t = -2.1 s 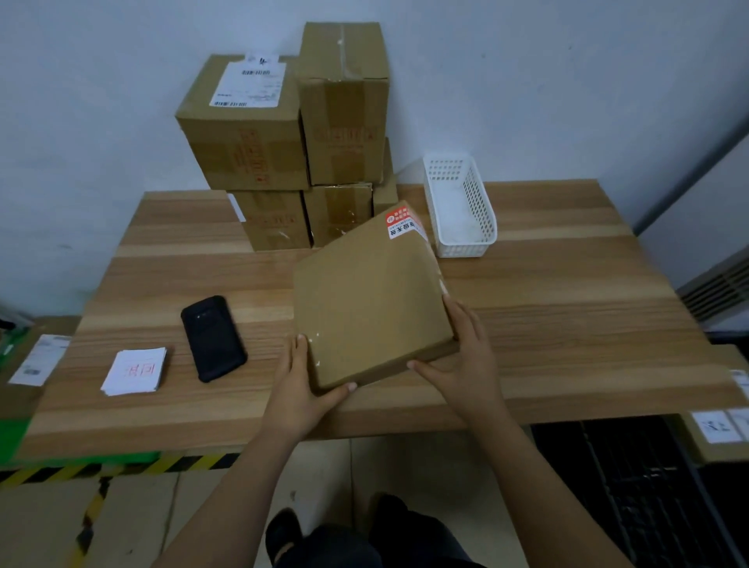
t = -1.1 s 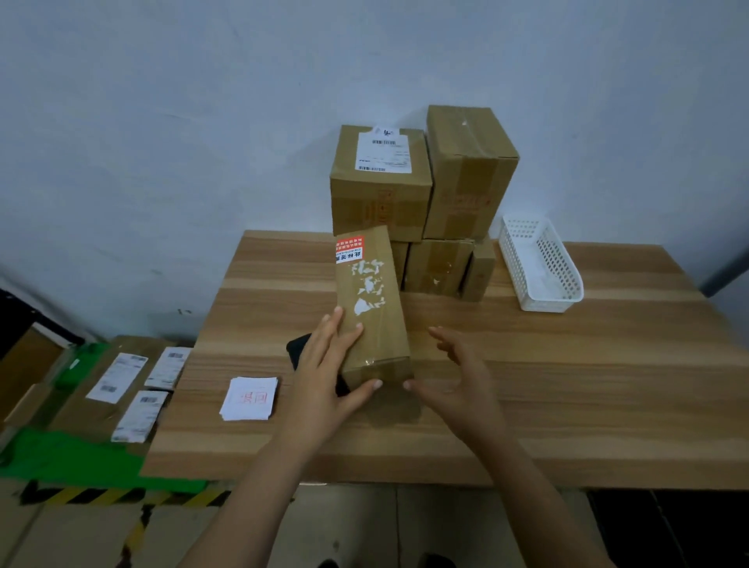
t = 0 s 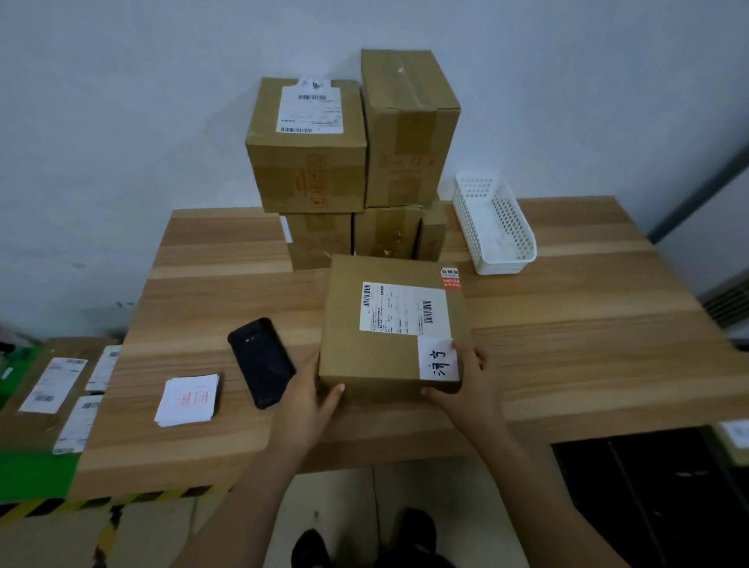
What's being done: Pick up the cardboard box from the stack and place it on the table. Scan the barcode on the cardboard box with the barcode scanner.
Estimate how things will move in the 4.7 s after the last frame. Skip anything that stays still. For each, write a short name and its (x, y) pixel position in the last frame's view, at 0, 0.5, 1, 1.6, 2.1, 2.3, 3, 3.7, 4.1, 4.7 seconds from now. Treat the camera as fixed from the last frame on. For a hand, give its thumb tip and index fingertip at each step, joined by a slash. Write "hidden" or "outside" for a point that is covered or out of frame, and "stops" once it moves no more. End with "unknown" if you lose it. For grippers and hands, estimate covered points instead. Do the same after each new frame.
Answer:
flat cardboard box with red corner sticker: (393, 326) (410, 330) (402, 331) (403, 325) (410, 329) (415, 334) stops
black handheld barcode scanner: (262, 362) (262, 362) (262, 362) (262, 362) (262, 362) (262, 362) (262, 362) (254, 355) (261, 301) (430, 261)
left hand: (343, 383)/(326, 345) (369, 374)/(335, 348) (437, 393)/(371, 375) (456, 402)/(371, 364) (433, 418)/(354, 354) (402, 415)/(366, 342) (303, 368)/(295, 329) (195, 374)/(194, 348) (210, 316)/(211, 290) (368, 284)/(366, 260)
right hand: (423, 391)/(451, 345) (464, 373)/(473, 342) (456, 298)/(463, 270) (460, 320)/(474, 270) (460, 360)/(492, 318) (459, 379)/(494, 352) (368, 345)/(378, 318) (230, 370)/(276, 334) (253, 333)/(284, 297) (432, 295)/(438, 250)

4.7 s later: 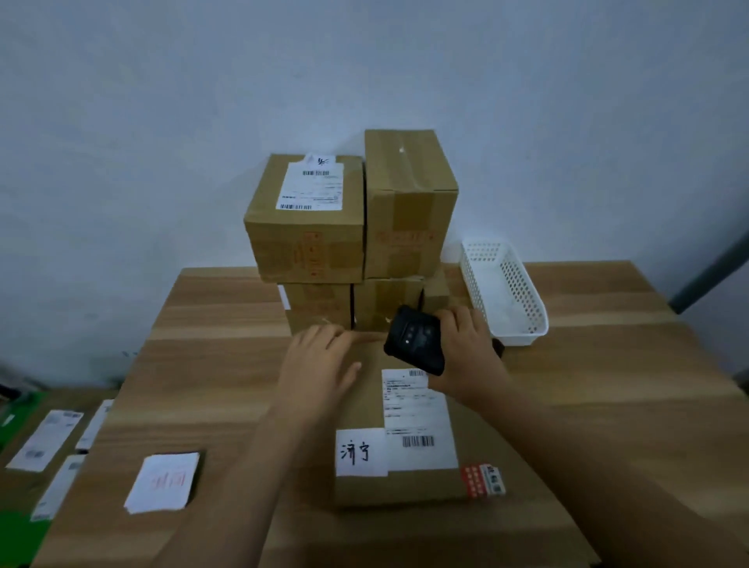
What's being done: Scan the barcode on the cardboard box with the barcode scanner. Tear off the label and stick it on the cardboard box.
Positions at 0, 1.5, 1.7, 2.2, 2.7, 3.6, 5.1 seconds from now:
black handheld barcode scanner: (427, 341) (417, 345) (367, 350) (259, 413) (248, 421) (259, 416) (259, 416)
white label with red writing: (164, 481) (164, 481) (164, 481) (164, 481) (164, 481) (174, 451) (489, 292)
left hand: (359, 365)/(358, 339) (345, 394)/(336, 366) (302, 403)/(293, 376) (182, 452)/(179, 429) (163, 475)/(168, 441) (160, 459)/(162, 427) (449, 268)/(457, 288)
right hand: (429, 379)/(437, 329) (413, 373)/(416, 310) (354, 375)/(376, 322) (234, 425)/(279, 398) (220, 435)/(262, 405) (197, 434)/(200, 437) (504, 239)/(505, 237)

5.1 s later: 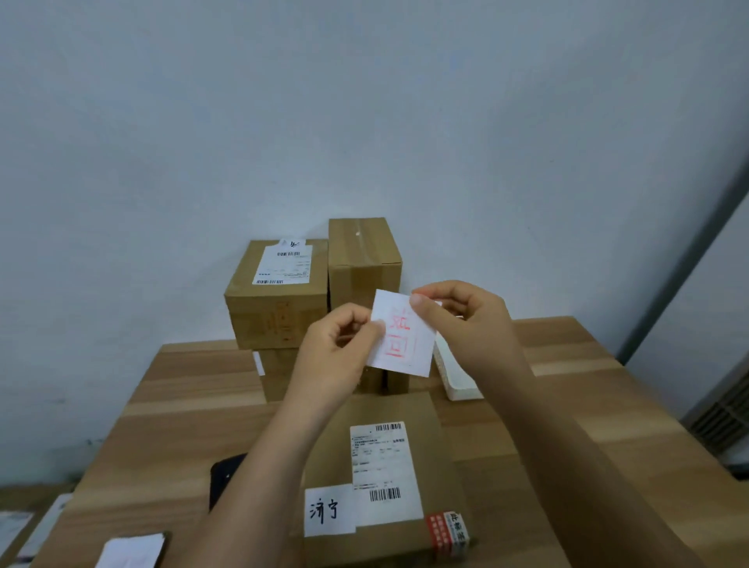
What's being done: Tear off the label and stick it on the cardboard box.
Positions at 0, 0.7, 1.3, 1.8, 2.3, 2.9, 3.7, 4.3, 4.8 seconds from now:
white label with red writing: (401, 333) (381, 314) (376, 296) (399, 292) (395, 291) (398, 297) (359, 361) (366, 365) (375, 373)
translucent label backing paper: hidden hidden hidden hidden hidden hidden (405, 374) (484, 355) (464, 369)
left hand: (379, 319)/(385, 334) (383, 280)/(389, 285) (376, 291)/(347, 256) (401, 295)/(407, 275) (389, 295)/(398, 279) (395, 303)/(400, 294) (332, 351)/(341, 358) (348, 355)/(357, 363) (359, 363)/(366, 371)
right hand: (415, 296)/(415, 294) (410, 304)/(412, 312) (418, 293)/(413, 297) (413, 289)/(394, 294) (404, 298)/(390, 301) (400, 302)/(396, 305) (430, 370)/(425, 373) (484, 348)/(488, 351) (457, 362)/(457, 359)

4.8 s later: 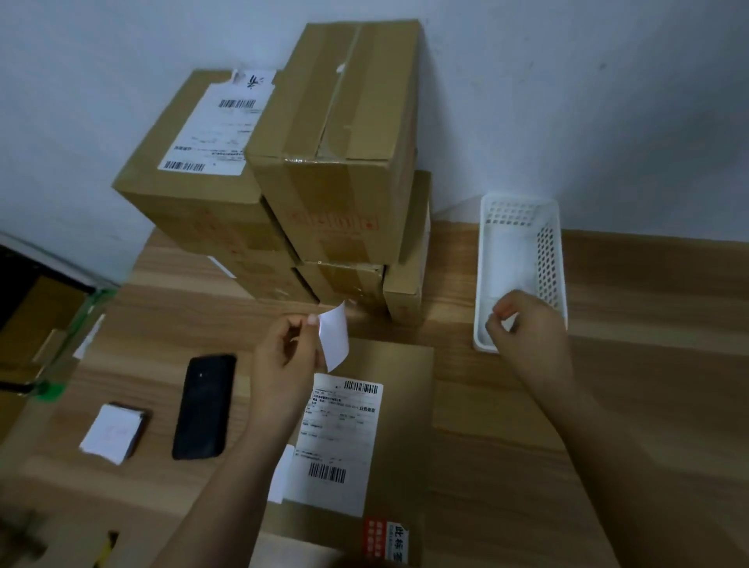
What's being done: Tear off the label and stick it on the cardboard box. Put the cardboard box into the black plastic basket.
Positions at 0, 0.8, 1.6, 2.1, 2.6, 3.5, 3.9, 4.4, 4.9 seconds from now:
white label with red writing: (334, 337) (295, 410) (334, 536) (304, 477) (285, 354) (281, 354) (280, 362) (267, 391) (262, 376)
left hand: (313, 318)/(323, 331) (257, 433)/(261, 422) (308, 516)/(293, 546) (268, 460)/(266, 479) (266, 341)/(269, 349) (274, 369)/(271, 326) (262, 385)/(264, 339) (277, 557)/(253, 468) outside/(234, 458)
right hand: (493, 319)/(494, 317) (326, 411)/(338, 393) (373, 522)/(383, 535) (338, 460)/(342, 474) (310, 341)/(310, 357) (286, 366)/(312, 332) (315, 396)/(338, 350) outside/(438, 480) outside/(450, 543)

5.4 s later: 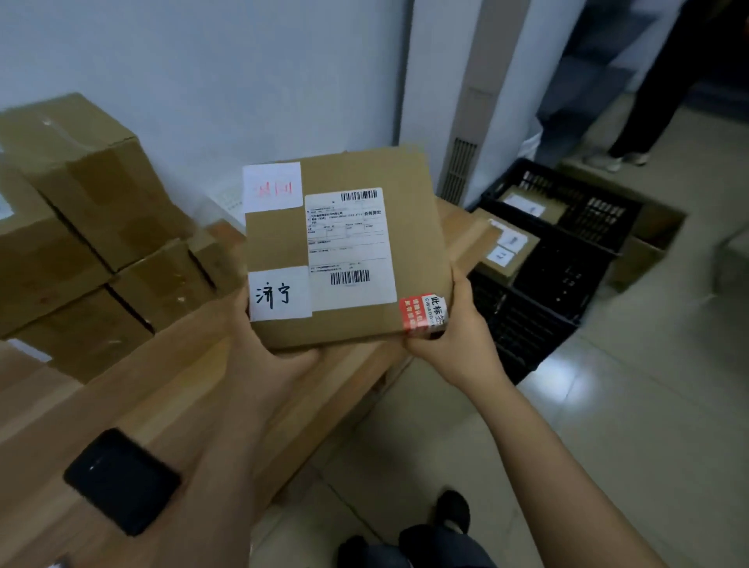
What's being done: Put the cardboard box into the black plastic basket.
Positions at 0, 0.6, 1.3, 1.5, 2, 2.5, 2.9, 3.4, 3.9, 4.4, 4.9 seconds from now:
flat cardboard box with red corner sticker: (346, 248) (685, 270) outside outside outside (674, 129) (607, 144) (551, 185) (534, 193) stops
white label with red writing: (272, 186) (677, 186) outside outside outside (653, 98) (582, 125) (529, 180) (510, 187) stops
left hand: (325, 348)/(258, 284) (636, 354)/(592, 269) outside outside outside/(743, 138) (694, 159)/(658, 134) (634, 164)/(597, 154) (580, 200)/(549, 201) (558, 214)/(529, 211) (566, 200)/(547, 193) (621, 191)/(610, 183)
right hand: (403, 334)/(445, 259) (724, 373)/outside outside outside outside (718, 151)/(720, 125) (653, 156)/(638, 136) (591, 190)/(571, 173) (568, 199)/(552, 177) (572, 192)/(553, 184) (615, 168)/(599, 164)

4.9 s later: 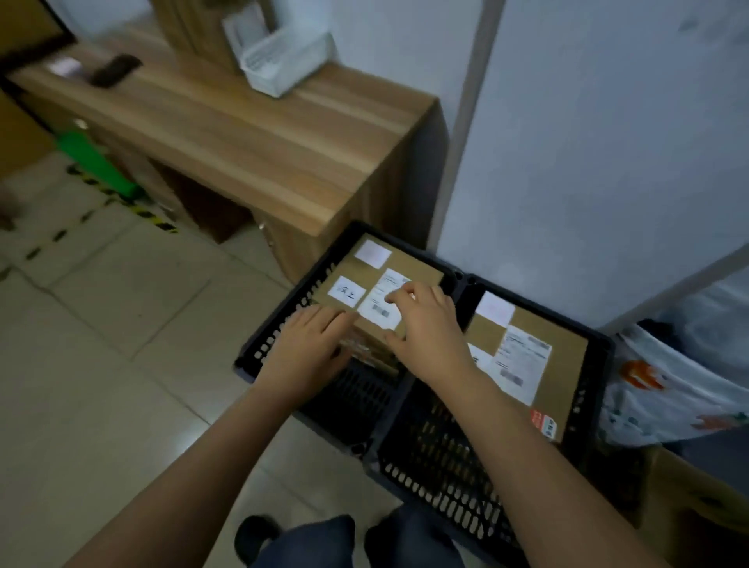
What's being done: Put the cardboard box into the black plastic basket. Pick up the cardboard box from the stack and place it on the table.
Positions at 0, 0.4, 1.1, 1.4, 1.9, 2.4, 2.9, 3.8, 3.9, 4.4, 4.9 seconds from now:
cube-like cardboard box with white shipping label: (181, 18) (181, 18) (181, 18) (181, 18) (181, 18) (181, 18) outside outside outside outside (176, 92)
left hand: (346, 348)/(351, 318) (17, 291)/(10, 253) outside outside outside outside outside outside outside outside (53, 45)/(53, 17)
right hand: (386, 325)/(385, 294) (78, 282)/(75, 241) outside outside outside outside outside outside outside outside (78, 61)/(111, 46)

